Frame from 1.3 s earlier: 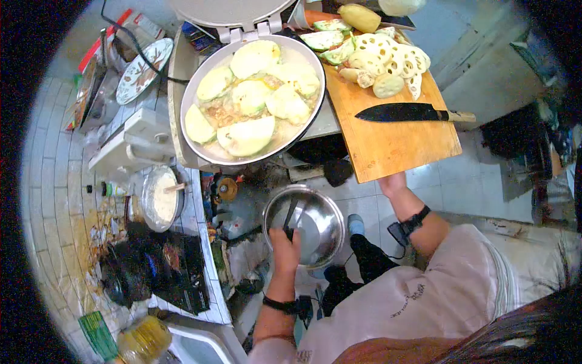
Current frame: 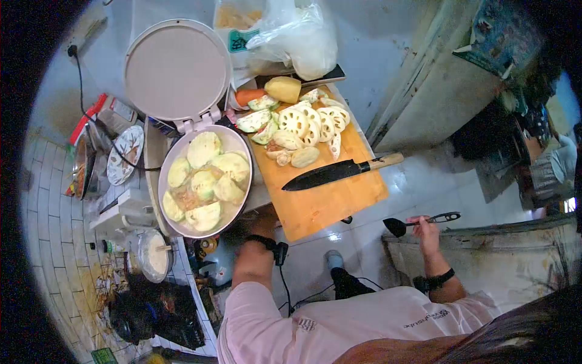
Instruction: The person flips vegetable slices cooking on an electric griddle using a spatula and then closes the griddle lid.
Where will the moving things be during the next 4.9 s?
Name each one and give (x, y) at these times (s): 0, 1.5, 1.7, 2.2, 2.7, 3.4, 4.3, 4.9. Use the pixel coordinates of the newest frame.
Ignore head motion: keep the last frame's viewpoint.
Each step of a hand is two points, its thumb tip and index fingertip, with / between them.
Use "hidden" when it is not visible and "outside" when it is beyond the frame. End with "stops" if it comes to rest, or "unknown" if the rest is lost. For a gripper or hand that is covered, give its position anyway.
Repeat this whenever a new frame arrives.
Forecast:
black spatula with metal handle: (415, 224) (311, 311) (287, 231) (271, 141) (257, 143) (243, 147) (265, 133) (205, 152)
left hand: (280, 189)/(274, 181) (233, 335)/(230, 329) (228, 324)/(224, 316) (218, 297)/(214, 290) (208, 293)/(204, 286) (197, 298)/(194, 292) (199, 294)/(196, 287) (193, 299)/(189, 292)
right hand: (421, 215)/(415, 219) (379, 293)/(370, 289) (365, 230)/(349, 223) (338, 144)/(323, 144) (304, 149)/(293, 148) (275, 149)/(274, 150) (305, 97)/(308, 109) (208, 77)/(232, 94)

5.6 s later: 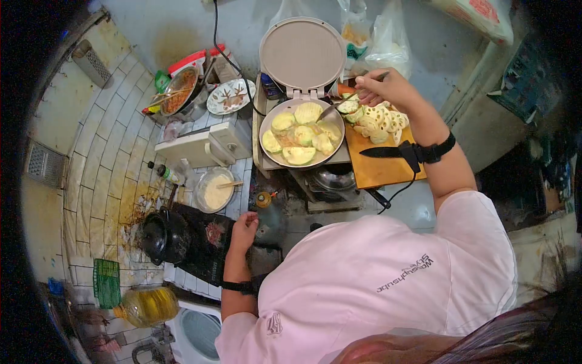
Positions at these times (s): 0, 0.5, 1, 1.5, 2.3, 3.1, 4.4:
black spatula with metal handle: (346, 99) (349, 100) (343, 95) (325, 88) (335, 99) (309, 93) (310, 91)
left hand: (256, 218)/(255, 212) (265, 212)/(263, 206) (267, 214)/(266, 210) (262, 218)/(261, 212) (261, 217)/(259, 212) (254, 218)/(253, 213) (257, 220)/(256, 215)
right hand: (359, 80)/(357, 84) (363, 79)/(364, 90) (347, 67)/(352, 79) (318, 58)/(328, 68) (340, 74)/(348, 87) (308, 68)/(321, 77) (312, 55)/(321, 68)

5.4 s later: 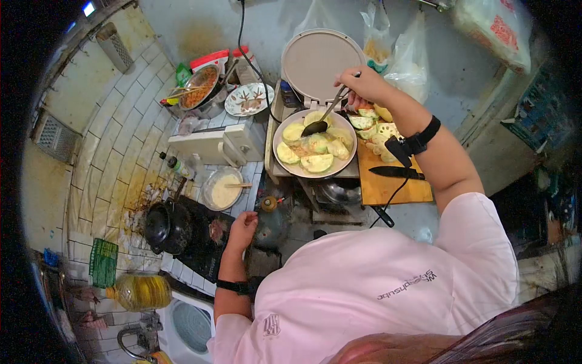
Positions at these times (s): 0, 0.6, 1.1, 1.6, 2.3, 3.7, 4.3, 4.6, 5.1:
black spatula with metal handle: (331, 107) (319, 91) (308, 96) (313, 93) (361, 94) (365, 108) (358, 104) (365, 107) (361, 100)
left hand: (255, 218)/(255, 213) (252, 224)/(251, 219) (251, 229)/(250, 224) (250, 233)/(248, 228) (251, 222)/(250, 216) (261, 220)/(260, 214) stops
right hand: (340, 76)/(340, 85) (331, 57)/(332, 69) (306, 59)/(310, 69) (310, 63)/(314, 75) (384, 75)/(379, 81) (369, 92)/(375, 101) (362, 80)/(368, 88) (373, 92)/(378, 97) (388, 89)/(382, 88)

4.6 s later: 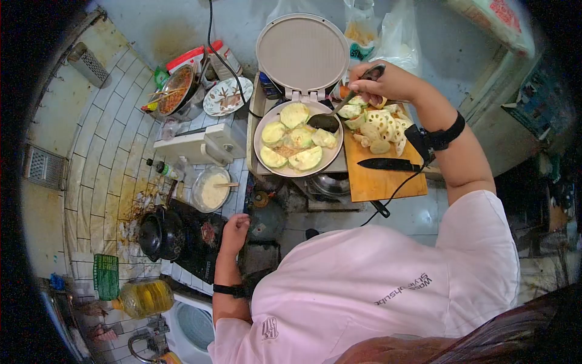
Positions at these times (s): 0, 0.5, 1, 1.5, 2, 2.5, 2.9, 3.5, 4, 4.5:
black spatula with metal handle: (344, 102) (338, 95) (345, 101) (342, 103) (339, 102) (341, 111) (326, 109) (305, 128) (296, 125) (337, 96)
right hand: (353, 84)/(359, 89) (370, 80)/(363, 78) (368, 76)/(365, 83) (363, 79)/(362, 85) (352, 78)/(354, 86) (362, 90)/(361, 95) (340, 82)/(343, 87) (308, 103)/(316, 104) (282, 67)/(306, 91) (376, 32)/(382, 63)

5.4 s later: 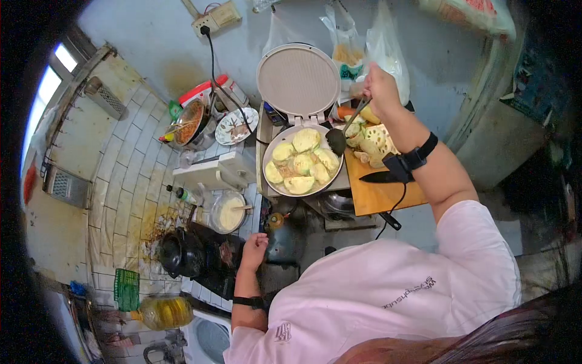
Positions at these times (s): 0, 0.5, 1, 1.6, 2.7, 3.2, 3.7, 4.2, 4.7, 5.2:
black spatula with metal handle: (352, 117) (358, 134) (358, 135) (360, 132) (348, 140) (346, 147) (329, 161) (330, 165) (334, 162) (336, 157)
left hand: (266, 240)/(266, 234) (265, 238)/(266, 232) (269, 235)/(269, 230) (264, 237)/(264, 231) (255, 232)/(256, 228) (259, 185)/(258, 180) (262, 169)/(261, 166) (260, 182)/(259, 178) (257, 187)/(257, 184) (259, 188)/(259, 185)
right hand: (371, 62)/(369, 78) (371, 111)/(373, 120) (376, 128)/(377, 135) (384, 128)/(384, 137) (379, 135)/(376, 141) (376, 153)/(369, 152) (343, 172)/(346, 176) (348, 177)/(352, 183) (351, 171)/(356, 176) (359, 165)/(362, 168)

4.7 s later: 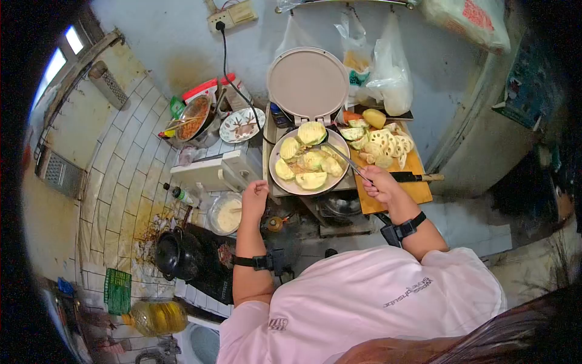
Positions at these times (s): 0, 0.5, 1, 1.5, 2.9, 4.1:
black spatula with metal handle: (346, 159) (348, 155) (348, 153) (348, 129) (286, 112) (256, 144)
left hand: (266, 184)/(265, 181) (268, 185)/(267, 182) (270, 185)/(268, 181) (262, 189)/(261, 185) (251, 213)/(249, 208) (250, 213)/(249, 207)
right hand: (362, 168)/(366, 174) (369, 163)/(372, 166) (365, 162)/(369, 166) (377, 138)/(379, 140) (285, 87)/(285, 80) (252, 115)/(246, 110)

